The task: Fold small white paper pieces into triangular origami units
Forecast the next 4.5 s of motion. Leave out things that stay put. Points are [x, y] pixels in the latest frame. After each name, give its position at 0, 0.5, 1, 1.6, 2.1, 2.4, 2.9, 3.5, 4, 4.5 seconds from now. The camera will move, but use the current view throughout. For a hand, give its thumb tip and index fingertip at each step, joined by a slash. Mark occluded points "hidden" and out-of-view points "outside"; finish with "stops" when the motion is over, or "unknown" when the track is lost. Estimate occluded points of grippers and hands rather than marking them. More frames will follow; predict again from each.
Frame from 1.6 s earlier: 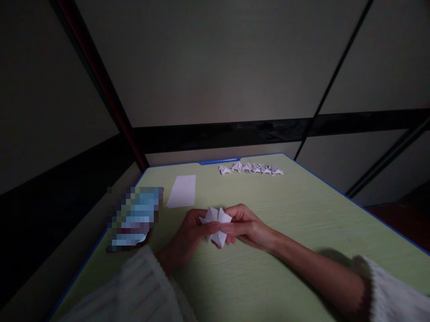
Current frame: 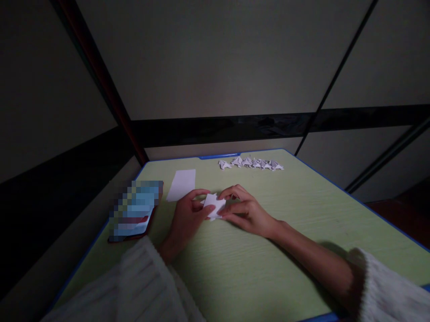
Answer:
left hand: [218, 207]/[211, 194] [219, 211]/[212, 190] [224, 213]/[213, 190] [218, 207]/[206, 188] [222, 209]/[208, 188] [224, 211]/[210, 188] [223, 209]/[211, 188] [223, 208]/[213, 192] [220, 208]/[210, 183] [222, 210]/[212, 185]
right hand: [224, 220]/[218, 219] [221, 209]/[221, 210] [220, 209]/[223, 210] [224, 200]/[224, 195] [220, 207]/[227, 211] [219, 207]/[228, 211] [221, 205]/[229, 209] [219, 211]/[229, 213] [219, 211]/[226, 216] [222, 210]/[226, 217]

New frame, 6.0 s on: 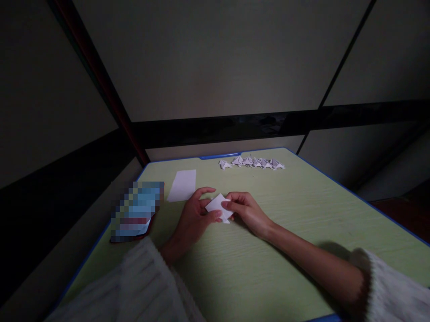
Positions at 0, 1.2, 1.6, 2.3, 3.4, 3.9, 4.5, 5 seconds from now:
folded white origami paper: [220, 208] [221, 211] [222, 213] [223, 208] [224, 207] [226, 208] [224, 209] [227, 214]
left hand: [225, 212]/[215, 192] [226, 215]/[220, 205] [222, 211]/[221, 210] [217, 205]/[222, 203] [214, 207]/[226, 206] [216, 212]/[229, 212] [223, 212]/[220, 212] [227, 216]/[226, 218]
right hand: [222, 203]/[227, 211] [220, 205]/[226, 208] [220, 205]/[224, 205] [225, 199]/[224, 200] [226, 197]/[226, 198] [226, 199]/[227, 200] [227, 198]/[227, 199] [221, 207]/[225, 208]

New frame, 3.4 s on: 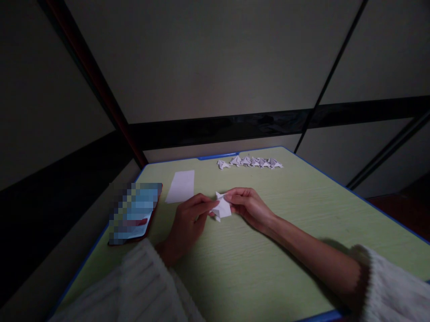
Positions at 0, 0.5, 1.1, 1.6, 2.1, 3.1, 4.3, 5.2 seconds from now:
folded white origami paper: [222, 207] [224, 207] [222, 208] [225, 214] [226, 214] [226, 214] [224, 205] [225, 211]
left hand: [212, 207]/[224, 206] [214, 212]/[227, 212] [221, 211]/[218, 212] [225, 216]/[224, 218] [225, 215]/[224, 216] [224, 213]/[225, 217] [222, 209]/[221, 215] [218, 209]/[219, 214]
right hand: [224, 197]/[224, 198] [224, 199]/[225, 200] [225, 197]/[225, 199] [219, 207]/[223, 208] [217, 211]/[222, 211] [216, 210]/[221, 211] [219, 206]/[223, 201] [222, 203]/[226, 209]

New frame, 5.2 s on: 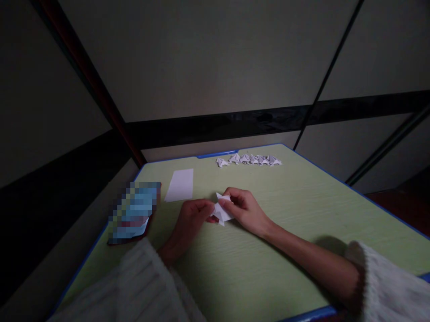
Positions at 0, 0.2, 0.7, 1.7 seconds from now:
right hand: [220, 201]/[225, 208] [219, 204]/[222, 211] [221, 199]/[224, 209] [219, 198]/[224, 199]

